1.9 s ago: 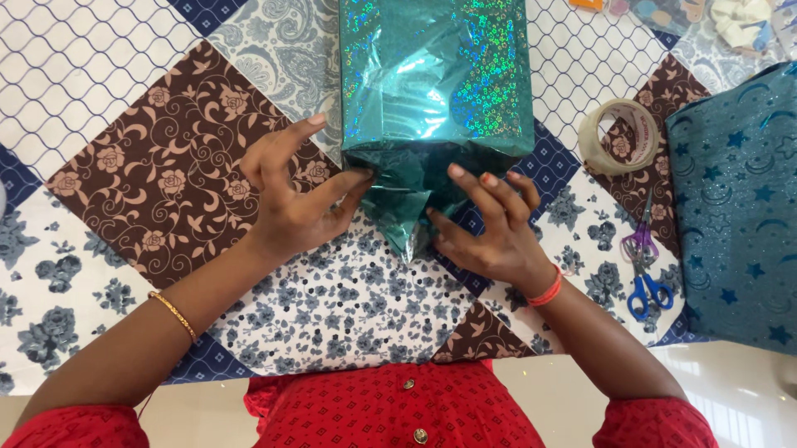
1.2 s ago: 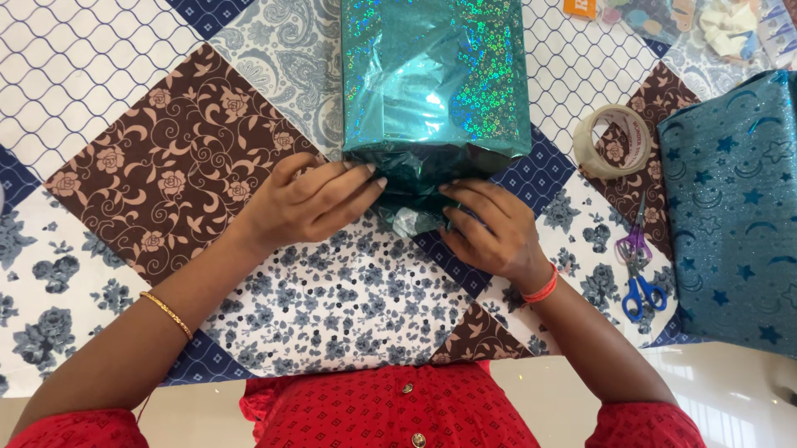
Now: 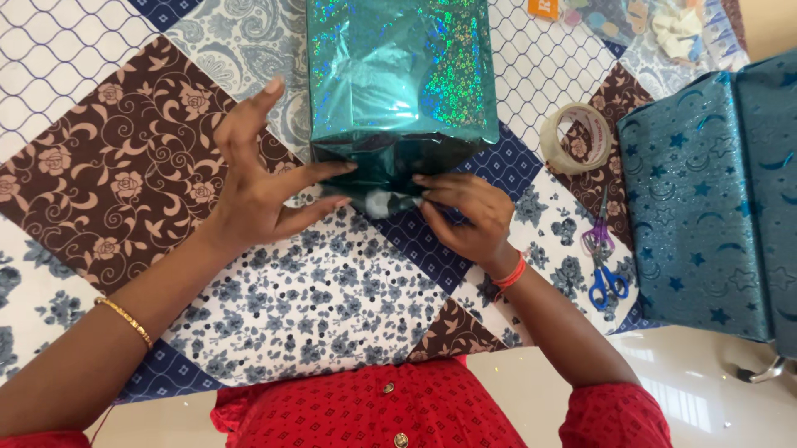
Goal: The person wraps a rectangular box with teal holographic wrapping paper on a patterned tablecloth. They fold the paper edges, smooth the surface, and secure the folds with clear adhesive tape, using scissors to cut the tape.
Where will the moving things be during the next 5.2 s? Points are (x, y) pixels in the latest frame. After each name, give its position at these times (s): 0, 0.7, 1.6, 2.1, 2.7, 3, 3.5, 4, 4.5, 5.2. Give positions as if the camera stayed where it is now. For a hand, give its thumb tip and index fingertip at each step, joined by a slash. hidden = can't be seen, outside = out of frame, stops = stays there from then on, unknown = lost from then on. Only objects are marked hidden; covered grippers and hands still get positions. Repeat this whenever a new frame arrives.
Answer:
box in teal holographic wrapping paper: (400, 75) (404, 63) (396, 65) (396, 67) (398, 67) (400, 70) (400, 69) (398, 75) (395, 42) (398, 41)
left hand: (346, 202)/(345, 171) (358, 194)/(348, 172) (351, 194)/(358, 185) (351, 198)/(360, 190) (358, 196)/(362, 192) (359, 199)/(364, 195) (364, 210)/(362, 201) (366, 201)/(363, 199) (360, 205)/(365, 210) (362, 208)/(362, 205)
right hand: (423, 197)/(430, 194) (431, 181)/(452, 182) (415, 181)/(431, 180) (411, 217)/(440, 191) (454, 223)/(459, 180) (485, 148)/(503, 153) (399, 160)/(469, 110) (387, 162)/(430, 130) (403, 215)/(430, 126) (414, 229)/(432, 194)

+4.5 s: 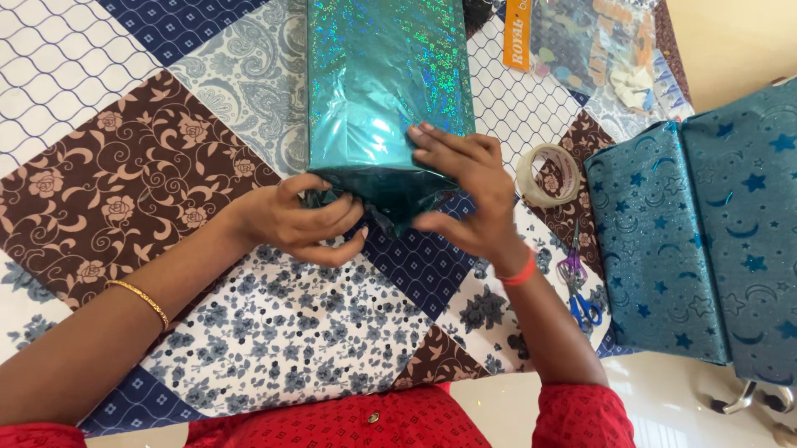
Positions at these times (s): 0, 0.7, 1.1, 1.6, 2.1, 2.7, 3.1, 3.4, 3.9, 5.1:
left hand: (352, 229)/(357, 234) (354, 232)/(355, 229) (350, 227)/(347, 221) (348, 230)/(353, 219) (352, 239)/(349, 226) (346, 228)/(351, 220) (347, 230)/(351, 221) (349, 234)/(348, 223) (344, 237)/(344, 227) (349, 226)/(357, 214)
right hand: (395, 237)/(420, 157) (403, 252)/(421, 219) (392, 225)/(423, 212) (404, 240)/(427, 206) (403, 239)/(420, 203) (409, 210)/(426, 198) (403, 212)/(417, 207) (409, 215)/(415, 227) (403, 220)/(410, 214) (406, 197)/(426, 204)

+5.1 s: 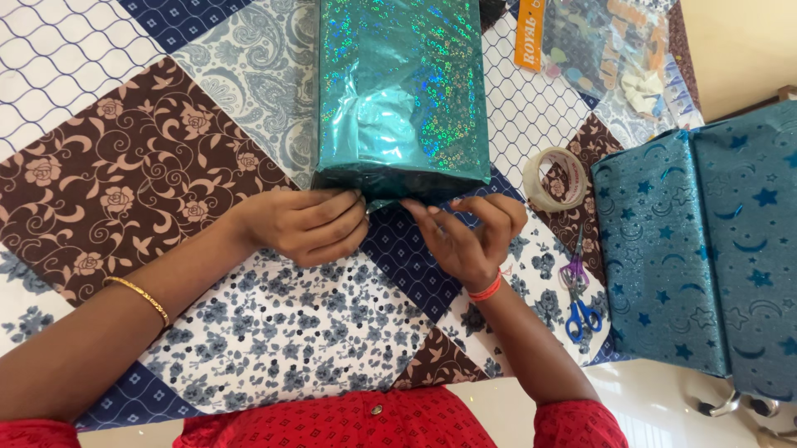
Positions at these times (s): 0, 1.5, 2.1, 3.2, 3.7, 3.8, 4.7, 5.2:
box in teal holographic wrapping paper: (401, 87) (400, 109) (400, 101) (405, 74) (413, 75) (411, 65) (417, 73) (416, 66)
left hand: (353, 229)/(361, 217) (347, 214)/(360, 204) (358, 213)/(389, 196) (339, 217)/(386, 205) (348, 219)/(388, 208) (350, 218)/(388, 207) (346, 212)/(389, 202) (356, 206)/(390, 191)
right hand: (413, 201)/(435, 210) (411, 194)/(426, 201) (408, 195)/(426, 197) (430, 256)/(440, 287) (428, 229)/(435, 249) (432, 229)/(439, 251) (432, 235)/(441, 251) (568, 192)/(571, 204)

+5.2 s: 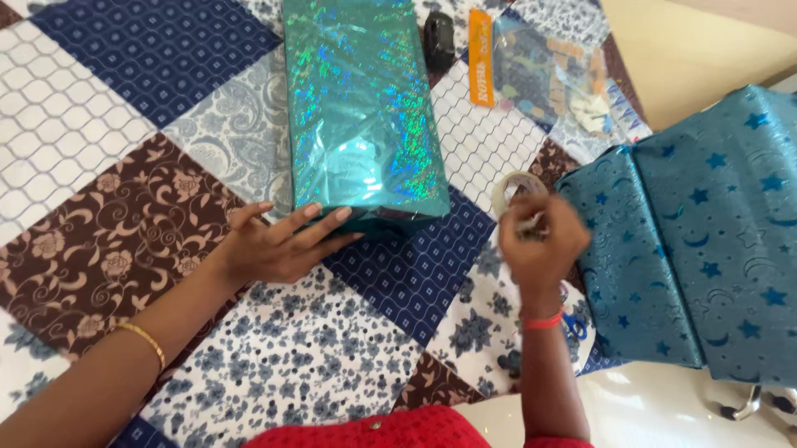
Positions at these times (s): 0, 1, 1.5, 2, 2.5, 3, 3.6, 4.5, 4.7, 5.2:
box in teal holographic wrapping paper: (361, 112) (364, 148) (363, 149) (365, 138) (367, 144) (363, 137) (359, 143) (365, 146) (368, 145) (362, 139)
roll of clear tape: (519, 197) (484, 238) (483, 238) (484, 235) (483, 245) stops
left hand: (327, 242)/(356, 223) (344, 247)/(359, 230) (343, 247)/(358, 227) (335, 247)/(357, 227) (339, 251)/(359, 233) (341, 247)/(359, 224) (344, 242)/(362, 229) (363, 226)/(386, 216) (362, 230)/(383, 217) (345, 229)/(381, 216)
right hand: (516, 200)/(521, 210) (493, 284)/(499, 249) (503, 262)/(499, 253) (497, 246)/(489, 246) (433, 246)/(438, 247) (409, 247)/(406, 247) (413, 239)/(403, 250) (389, 232)/(397, 235) (385, 231)/(394, 230) (388, 231)/(394, 226)

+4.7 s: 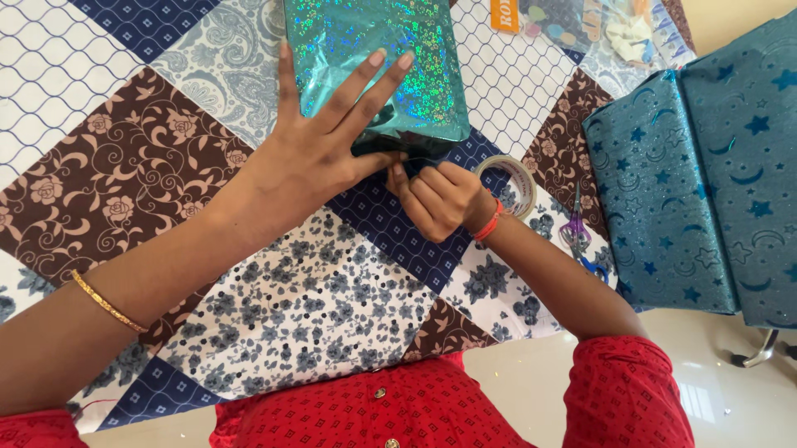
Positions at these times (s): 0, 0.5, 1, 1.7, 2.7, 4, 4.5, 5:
box in teal holographic wrapping paper: (376, 65) (369, 56) (376, 53) (376, 42) (373, 66) (365, 57) (369, 65) (377, 71)
small strip of clear tape: hidden hidden hidden hidden hidden hidden (399, 178) (417, 219)
left hand: (368, 166)/(392, 152) (349, 165)/(391, 151) (351, 166)/(394, 151) (376, 183)/(375, 184) (362, 172)/(382, 155) (356, 178)/(389, 165) (350, 160)/(379, 143) (351, 172)/(403, 147)
right hand: (394, 168)/(404, 167) (398, 168)/(404, 163) (390, 177)/(401, 162) (399, 186)/(402, 171) (418, 178)/(419, 163) (419, 181)/(418, 180) (420, 201)/(405, 187) (409, 243)/(395, 232)

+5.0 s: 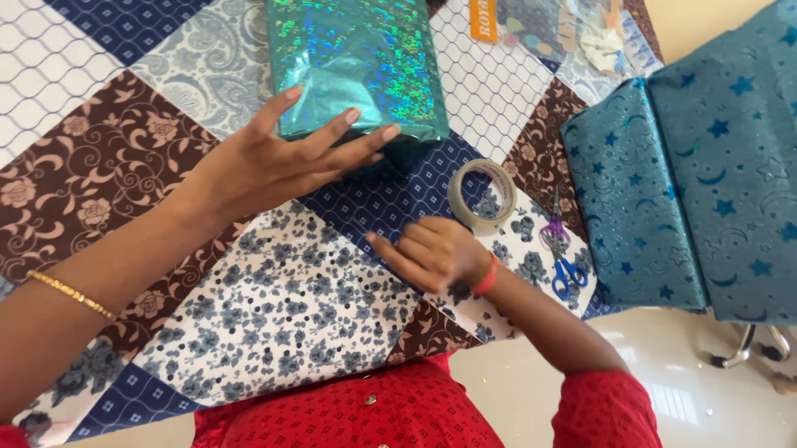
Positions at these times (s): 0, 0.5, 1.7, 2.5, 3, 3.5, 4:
box in teal holographic wrapping paper: (355, 67) (368, 81) outside stops
roll of clear tape: (482, 195) (482, 195) (495, 219) (361, 96) (376, 91) (361, 49) (394, 104)
small strip of clear tape: (401, 218) (418, 253) hidden hidden hidden hidden hidden
left hand: (335, 173)/(384, 147) (354, 194)/(373, 169) (476, 236)/(479, 220) (371, 174)/(366, 34) (383, 165)/(376, 47) (315, 143)/(401, 91) (353, 154)/(390, 133)
right hand: (393, 241)/(379, 231) (427, 279)/(430, 265) (463, 285)/(455, 274) (410, 134)/(408, 84) (412, 104)/(415, 117) (444, 64)/(407, 98) (486, 38)/(432, 137)

